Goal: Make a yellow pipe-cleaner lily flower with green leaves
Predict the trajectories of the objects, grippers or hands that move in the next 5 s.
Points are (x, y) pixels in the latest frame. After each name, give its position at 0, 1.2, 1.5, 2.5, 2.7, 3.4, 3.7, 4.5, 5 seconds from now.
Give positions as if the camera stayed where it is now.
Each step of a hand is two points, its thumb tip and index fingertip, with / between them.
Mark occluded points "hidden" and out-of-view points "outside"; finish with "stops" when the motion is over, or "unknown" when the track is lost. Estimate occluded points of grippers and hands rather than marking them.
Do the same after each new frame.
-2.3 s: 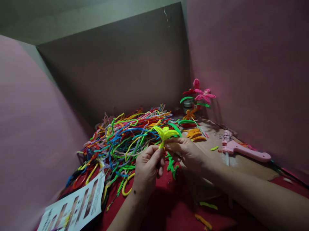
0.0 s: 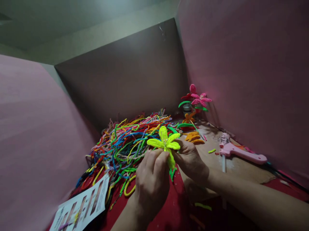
yellow pipe-cleaner lily flower: (165, 144) (162, 151) (161, 149) (160, 172) (160, 168) (161, 181) (164, 187) (163, 180) (174, 170)
left hand: (164, 162)/(170, 157) (159, 168)/(157, 158) (166, 163)/(167, 172) (162, 153)/(158, 158) (155, 150)/(154, 157) (160, 163)/(163, 152) (179, 183)/(170, 179) (169, 167)/(173, 154) (181, 176)/(181, 180)
right hand: (164, 151)/(172, 156) (163, 158)/(165, 161) (164, 156)/(168, 162) (165, 172)/(177, 178) (164, 170)/(175, 175) (166, 184)/(172, 188) (172, 190)/(180, 188) (169, 185)/(171, 186) (168, 183)/(174, 181)

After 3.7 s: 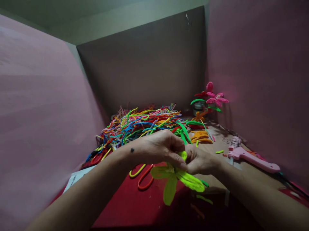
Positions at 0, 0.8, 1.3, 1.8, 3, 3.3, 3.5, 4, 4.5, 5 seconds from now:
yellow pipe-cleaner lily flower: (175, 172) (175, 165) (185, 159) (174, 150) (175, 143) (175, 141) (176, 138) (182, 127) (184, 129) (179, 130)
left hand: (193, 169)/(183, 166) (185, 153)/(188, 143) (195, 164)/(193, 169) (179, 166)/(164, 127) (184, 158)/(164, 120) (179, 156)/(165, 126) (165, 142)/(155, 122) (185, 141)/(180, 140) (179, 142)/(178, 138) (175, 141)/(178, 147)
right hand: (181, 176)/(188, 176) (179, 171)/(180, 173) (177, 169)/(182, 170) (176, 158)/(172, 156) (177, 147)/(172, 147) (177, 147)/(173, 146) (177, 143)/(175, 144) (181, 136)/(182, 135) (180, 135)/(180, 133) (177, 137)/(176, 136)

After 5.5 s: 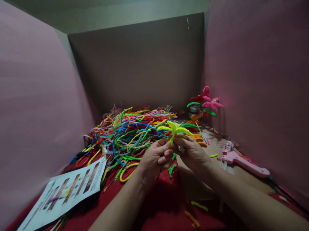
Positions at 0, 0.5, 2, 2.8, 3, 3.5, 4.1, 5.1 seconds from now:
yellow pipe-cleaner lily flower: (174, 130) (173, 131) (175, 133) (172, 140) (172, 140) (173, 141) (174, 134) (179, 131)
left hand: (172, 142)/(171, 148) (172, 142)/(171, 151) (173, 145)/(175, 152) (169, 143)/(171, 146) (168, 145)/(170, 145) (170, 146)/(170, 144) (169, 142)/(170, 143) (172, 149)/(174, 150)
right hand: (176, 140)/(177, 139) (172, 142)/(172, 142) (173, 140)/(174, 144) (172, 146)/(171, 153) (172, 148)/(170, 153) (171, 151)/(169, 152) (172, 141)/(169, 142) (174, 140)/(175, 141)

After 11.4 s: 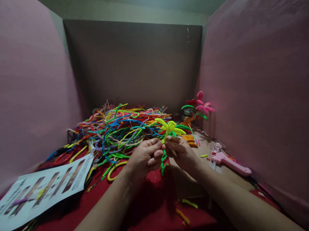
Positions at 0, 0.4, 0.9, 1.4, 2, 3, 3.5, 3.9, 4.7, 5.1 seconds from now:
left hand: (163, 142)/(164, 148) (165, 143)/(166, 149) (167, 143)/(167, 150) (169, 144)/(168, 151) (171, 145)/(167, 147) (162, 144)/(165, 148) (166, 145)/(167, 150) (165, 146)/(166, 146) (167, 146)/(166, 147) (163, 143)/(164, 149)

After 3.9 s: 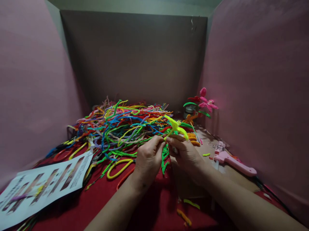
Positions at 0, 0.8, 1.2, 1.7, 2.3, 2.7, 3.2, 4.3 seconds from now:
left hand: (166, 144)/(167, 144) (168, 145)/(167, 146) (164, 141)/(166, 147) (165, 146)/(168, 144) (168, 142)/(168, 149) (169, 146)/(168, 146) (165, 139)/(163, 149) (166, 141)/(164, 149)
right hand: (168, 140)/(170, 141) (169, 141)/(166, 141) (166, 143)/(164, 142) (169, 140)/(167, 139) (169, 141)/(164, 137) (170, 140)/(167, 141) (167, 143)/(167, 145) (171, 139)/(169, 141)

